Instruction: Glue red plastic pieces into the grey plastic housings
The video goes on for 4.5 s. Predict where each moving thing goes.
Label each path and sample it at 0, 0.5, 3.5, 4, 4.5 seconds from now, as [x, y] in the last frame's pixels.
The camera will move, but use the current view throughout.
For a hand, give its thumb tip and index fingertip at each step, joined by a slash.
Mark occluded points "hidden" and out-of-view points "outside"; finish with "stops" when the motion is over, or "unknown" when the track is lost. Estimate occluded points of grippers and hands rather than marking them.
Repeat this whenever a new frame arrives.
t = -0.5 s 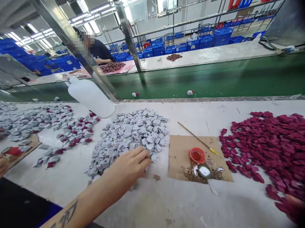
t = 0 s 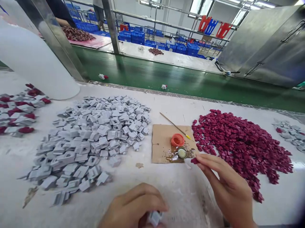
red plastic piece: [194, 161] [178, 151] [89, 74] stops
red plastic piece: hidden hidden [197, 173] [176, 156] [174, 153]
right hand: [201, 166]/[196, 162] [189, 156]/[183, 153] [207, 170]/[206, 165] [192, 158]/[186, 153] [191, 158]/[185, 153]

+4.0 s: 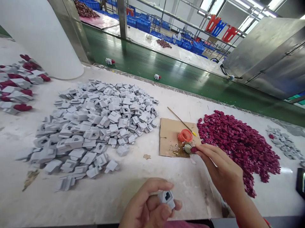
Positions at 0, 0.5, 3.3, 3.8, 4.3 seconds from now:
grey plastic housing: hidden [172, 186] [197, 73] stops
red plastic piece: [194, 149] [192, 146] [191, 77] stops
grey plastic housing: hidden hidden [163, 176] [168, 185] [171, 190]

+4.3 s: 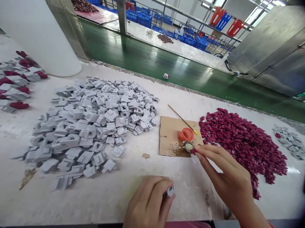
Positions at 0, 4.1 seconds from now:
grey plastic housing: [170, 191] [160, 75]
red plastic piece: [193, 151] [162, 76]
left hand: [170, 193]/[174, 186] [178, 197]/[173, 188]
right hand: [200, 158]/[195, 152] [195, 182]/[194, 178]

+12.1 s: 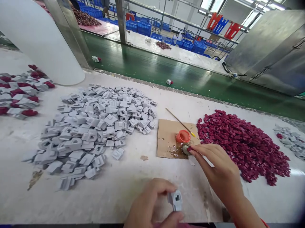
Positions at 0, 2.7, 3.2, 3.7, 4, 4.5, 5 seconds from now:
grey plastic housing: [175, 200] [158, 86] stops
red plastic piece: [190, 149] [100, 69] stops
grey plastic housing: hidden [153, 185] [160, 192] [166, 197] [169, 200] [164, 201] [164, 203]
red plastic piece: hidden hidden [191, 149] [195, 156] [183, 195] [175, 199] [171, 198]
left hand: [178, 210]/[179, 191] [152, 193]/[152, 175] unknown

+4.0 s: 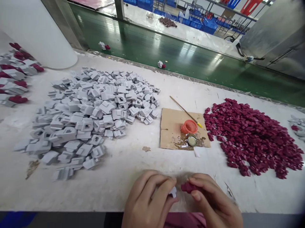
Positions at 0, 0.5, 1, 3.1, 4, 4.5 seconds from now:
grey plastic housing: [173, 191] [167, 192] [167, 193] [199, 77] [180, 62] [180, 62]
red plastic piece: [188, 187] [179, 191] [175, 190] hidden [184, 64] [184, 64]
red plastic piece: hidden hidden hidden hidden [223, 146] [194, 140]
left hand: [172, 193]/[175, 183] [165, 193]/[167, 190] [160, 192]/[167, 191] [208, 74]/[206, 69] [105, 136]/[123, 135] [119, 159]/[135, 151]
right hand: [195, 193]/[191, 185] [182, 198]/[182, 189] [177, 197]/[177, 190] unknown

